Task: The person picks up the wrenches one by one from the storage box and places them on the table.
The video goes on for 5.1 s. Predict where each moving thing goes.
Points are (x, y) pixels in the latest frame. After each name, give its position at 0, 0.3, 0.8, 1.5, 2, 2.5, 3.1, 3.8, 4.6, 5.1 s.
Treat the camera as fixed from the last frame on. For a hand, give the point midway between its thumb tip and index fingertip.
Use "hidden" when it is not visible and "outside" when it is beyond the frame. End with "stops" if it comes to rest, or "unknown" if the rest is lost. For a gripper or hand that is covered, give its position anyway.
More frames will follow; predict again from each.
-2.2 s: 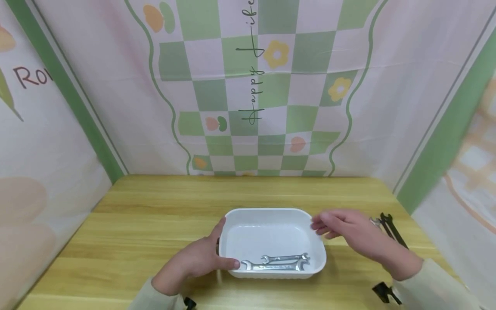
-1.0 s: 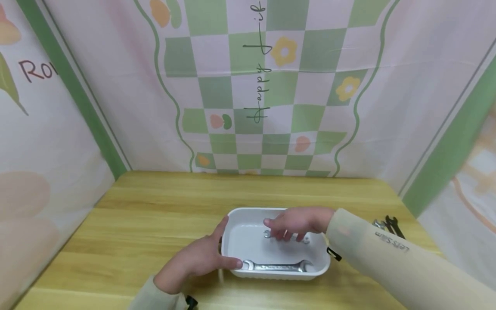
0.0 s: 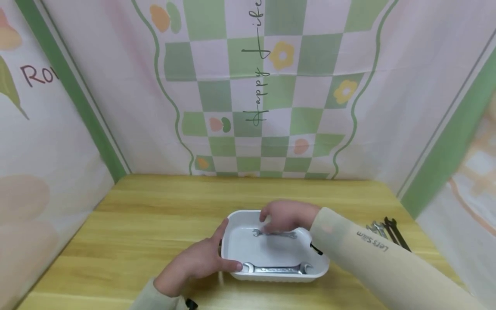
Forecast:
small silver open-end wrench: (275, 233) (273, 234) (261, 236) (258, 238) (257, 237) (260, 220) (278, 207) (321, 205) (345, 253) (344, 253)
right hand: (271, 230) (278, 235) (264, 236) (255, 234) (260, 235) (261, 211) (281, 196) (326, 194) (350, 241) (350, 254)

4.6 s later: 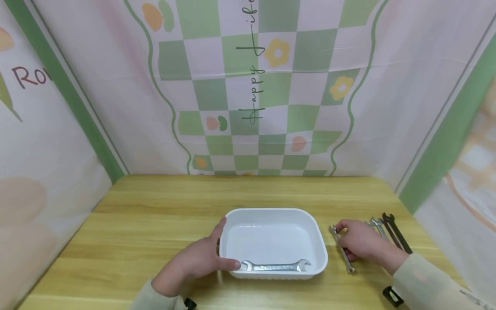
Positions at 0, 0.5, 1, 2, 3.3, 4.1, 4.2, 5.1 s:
small silver open-end wrench: (343, 250) (342, 250) (350, 250) (371, 243) stops
large silver open-end wrench: (274, 267) (274, 267) (274, 267) (274, 267) (276, 267) (274, 244) (274, 243) (268, 240)
right hand: (348, 238) (347, 250) (351, 262) (376, 250) (276, 250) (271, 235) (271, 234) unknown

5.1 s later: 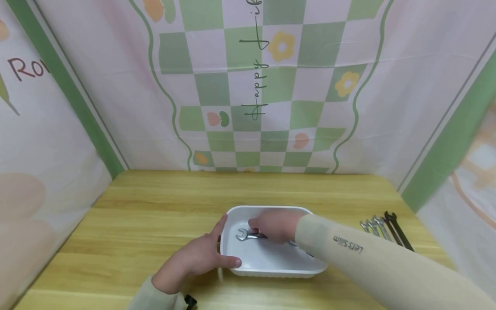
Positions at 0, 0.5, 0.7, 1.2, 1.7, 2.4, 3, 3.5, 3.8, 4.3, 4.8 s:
large silver open-end wrench: (269, 238) (266, 236) (266, 236) (263, 231) (263, 224) (280, 190) (337, 200) (342, 231) (346, 238) (350, 242) (355, 243)

